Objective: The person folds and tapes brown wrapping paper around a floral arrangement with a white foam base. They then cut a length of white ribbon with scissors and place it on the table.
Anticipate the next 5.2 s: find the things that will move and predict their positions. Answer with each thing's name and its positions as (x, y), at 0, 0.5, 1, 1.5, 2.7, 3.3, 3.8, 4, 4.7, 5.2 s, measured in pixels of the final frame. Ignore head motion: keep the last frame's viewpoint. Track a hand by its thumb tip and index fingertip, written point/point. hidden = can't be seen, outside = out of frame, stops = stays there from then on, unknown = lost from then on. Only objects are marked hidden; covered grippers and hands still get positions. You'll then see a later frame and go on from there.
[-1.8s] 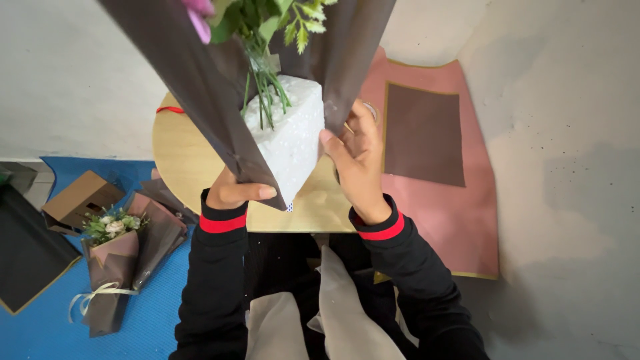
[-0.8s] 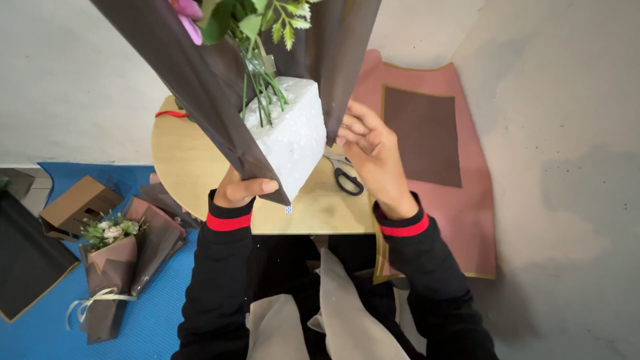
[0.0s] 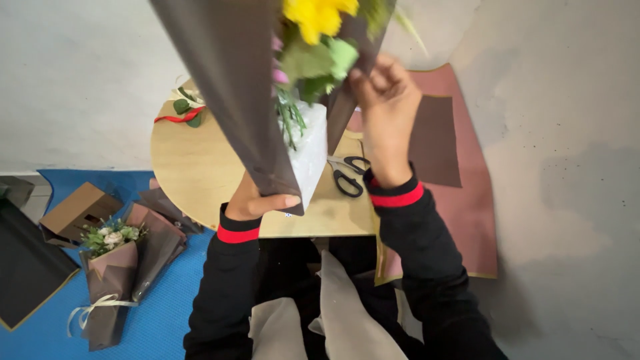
brown-wrapped bouquet with white foam base: (278, 90) (271, 85) (259, 82) (274, 100) (254, 105) (248, 109) (210, 113) (183, 127) (180, 130) (295, 97)
short strip of clear tape: hidden hidden hidden hidden hidden hidden hidden hidden (243, 242) (273, 225)
left hand: (293, 199)/(296, 174) (280, 196)/(281, 169) (276, 183)/(269, 145) (276, 205)/(254, 117) (275, 227)/(274, 194) (273, 226)/(271, 196) (241, 203)/(239, 186) (226, 207)/(223, 189) (222, 212)/(200, 167) (227, 174)/(204, 122)
right hand: (356, 75)/(370, 51) (337, 147)/(345, 110) (287, 215)/(319, 112) (289, 215)/(316, 123) (309, 151)/(317, 119) (364, 40)/(390, 55) (290, 148)/(287, 125) (293, 183)/(287, 165) (249, 247)/(246, 247) (302, 247)/(303, 238)

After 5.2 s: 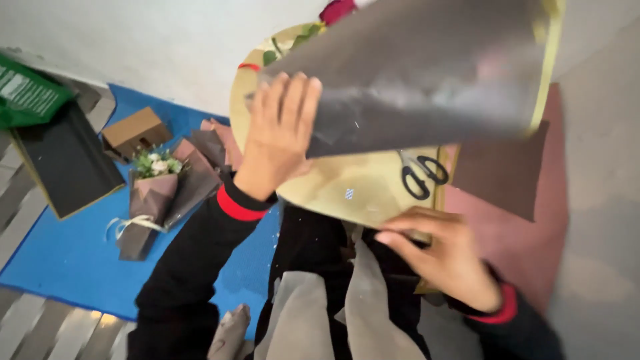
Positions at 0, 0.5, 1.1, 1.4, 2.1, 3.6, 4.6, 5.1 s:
brown-wrapped bouquet with white foam base: (410, 80) (451, 142) (476, 145) (485, 145) (493, 157) (418, 129) (523, 116) (524, 123)
short strip of clear tape: (337, 205) (433, 197) (418, 176) (429, 169) (455, 163) hidden hidden hidden
left hand: (306, 140)/(312, 81) (387, 148)/(410, 139) (415, 161)/(437, 143) (421, 162)/(449, 160) (432, 172)/(437, 163) (339, 119)/(375, 133) (485, 176)/(513, 156) (490, 189)/(484, 174)
right hand: (377, 240)/(379, 231) (457, 199)/(481, 194) (431, 173)/(471, 163) (447, 159)/(491, 164) (479, 157)/(505, 167) (570, 129)/(630, 106) (521, 213)/(566, 188) (519, 198)/(634, 197)

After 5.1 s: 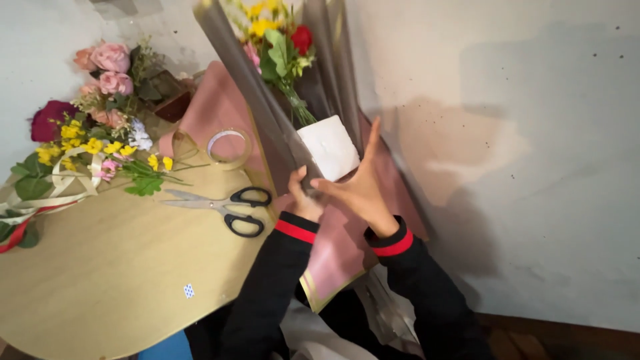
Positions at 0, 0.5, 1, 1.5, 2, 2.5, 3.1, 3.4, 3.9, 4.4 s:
brown-wrapped bouquet with white foam base: (297, 95) (304, 100) (321, 93) stops
roll of clear tape: (229, 148) (229, 148) (229, 148) (229, 148) (216, 144) (106, 105) (108, 88) (106, 91) (107, 87) (82, 88)
left hand: (313, 170)/(303, 159) (309, 132)/(326, 131) (334, 145)/(315, 134) (304, 163)/(305, 146) (150, 168)/(153, 137) (105, 130)/(109, 117) (88, 125)/(82, 91) (105, 126)/(99, 112) (102, 121)/(90, 100) (64, 101)/(58, 99)
right hand: (309, 186)/(381, 117) (313, 145)/(356, 97) (327, 150)/(373, 104) (313, 153)/(315, 133) (232, 143)/(227, 143) (126, 100)/(114, 86) (129, 60)/(123, 57) (122, 70)/(104, 39) (126, 59)/(122, 49) (113, 92)/(99, 79)

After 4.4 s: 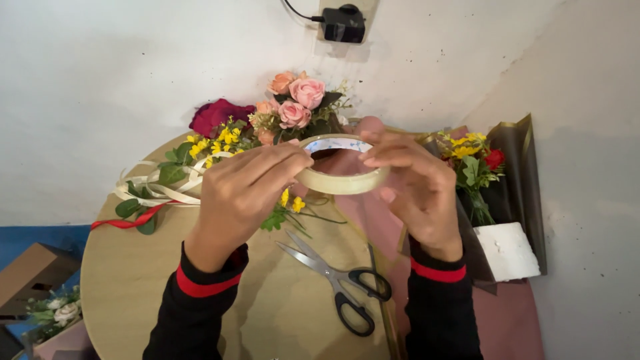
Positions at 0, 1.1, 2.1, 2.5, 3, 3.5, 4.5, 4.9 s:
roll of clear tape: (340, 164) (342, 152) (320, 176) (320, 178) (324, 176) (324, 210) (340, 214) (344, 224)
left hand: (305, 162)/(305, 163) (339, 195)/(318, 188) (303, 174)/(309, 177) (301, 175)/(310, 180) (309, 177)/(315, 181) (294, 194)/(307, 187) (321, 195)/(322, 171) (327, 197)/(337, 187)
right hand: (375, 187)/(368, 166) (379, 188)/(371, 163) (361, 195)/(352, 183) (356, 198)/(353, 191) (378, 192)/(358, 187) (359, 221)/(353, 213) (356, 204)/(366, 191) (369, 178)/(371, 176)

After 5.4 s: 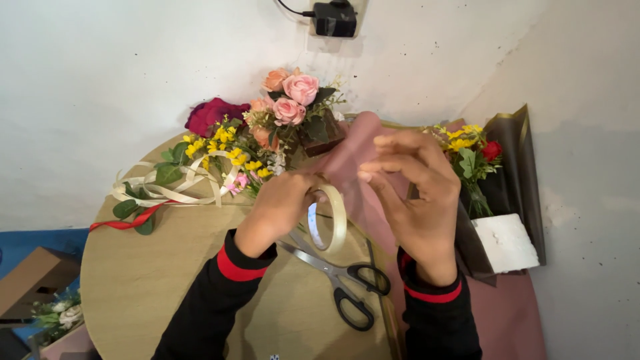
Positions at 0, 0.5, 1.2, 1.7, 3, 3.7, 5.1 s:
roll of clear tape: (326, 218) (329, 201) (307, 235) (285, 246) (286, 302) (288, 302) (289, 308)
black-handled scissors: (332, 271) (332, 271) (332, 271) (334, 272) (366, 310) (372, 319) (370, 317)
left hand: (313, 192)/(322, 194) (314, 178)/(329, 159) (322, 204)/(319, 200) (295, 223)/(289, 226) (303, 300)/(299, 306) (305, 309)/(303, 312) outside
right hand: (363, 168)/(365, 165) (346, 175)/(348, 172) (371, 224)/(377, 200) (357, 307)/(360, 273) (389, 353)/(409, 316) (397, 352)/(414, 330) (397, 347)/(409, 327)

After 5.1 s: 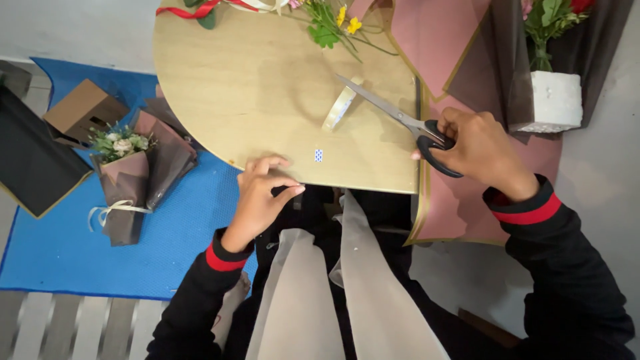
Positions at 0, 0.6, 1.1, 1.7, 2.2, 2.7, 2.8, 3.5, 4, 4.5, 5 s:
roll of clear tape: (342, 105) (342, 105) (342, 105) (342, 105) (345, 104) (346, 103) (340, 104) (338, 105) (341, 101) (355, 99) (354, 96)
black-handled scissors: (412, 125) (412, 127) (413, 129) (410, 130) (411, 135) (403, 88) (390, 68) (340, 40) (352, 50) (371, 65) (450, 95)
left hand: (304, 189)/(300, 188) (305, 178)/(299, 168) (310, 208)/(296, 164) (295, 156)/(286, 130) (354, 101)/(348, 83) (352, 104)/(361, 81) (348, 101)/(355, 79) (337, 74)/(337, 72) (342, 72)/(339, 76) (361, 63)/(359, 56) (364, 58)/(361, 53)
right hand: (428, 156)/(445, 140) (429, 156)/(444, 143) (426, 155)/(443, 143) (423, 157)/(440, 146) (414, 162)/(430, 153) (393, 126)/(410, 113) (377, 114)/(395, 94) (339, 84)/(356, 70) (338, 91)/(357, 78) (366, 93)/(372, 80) (452, 137)/(469, 94)

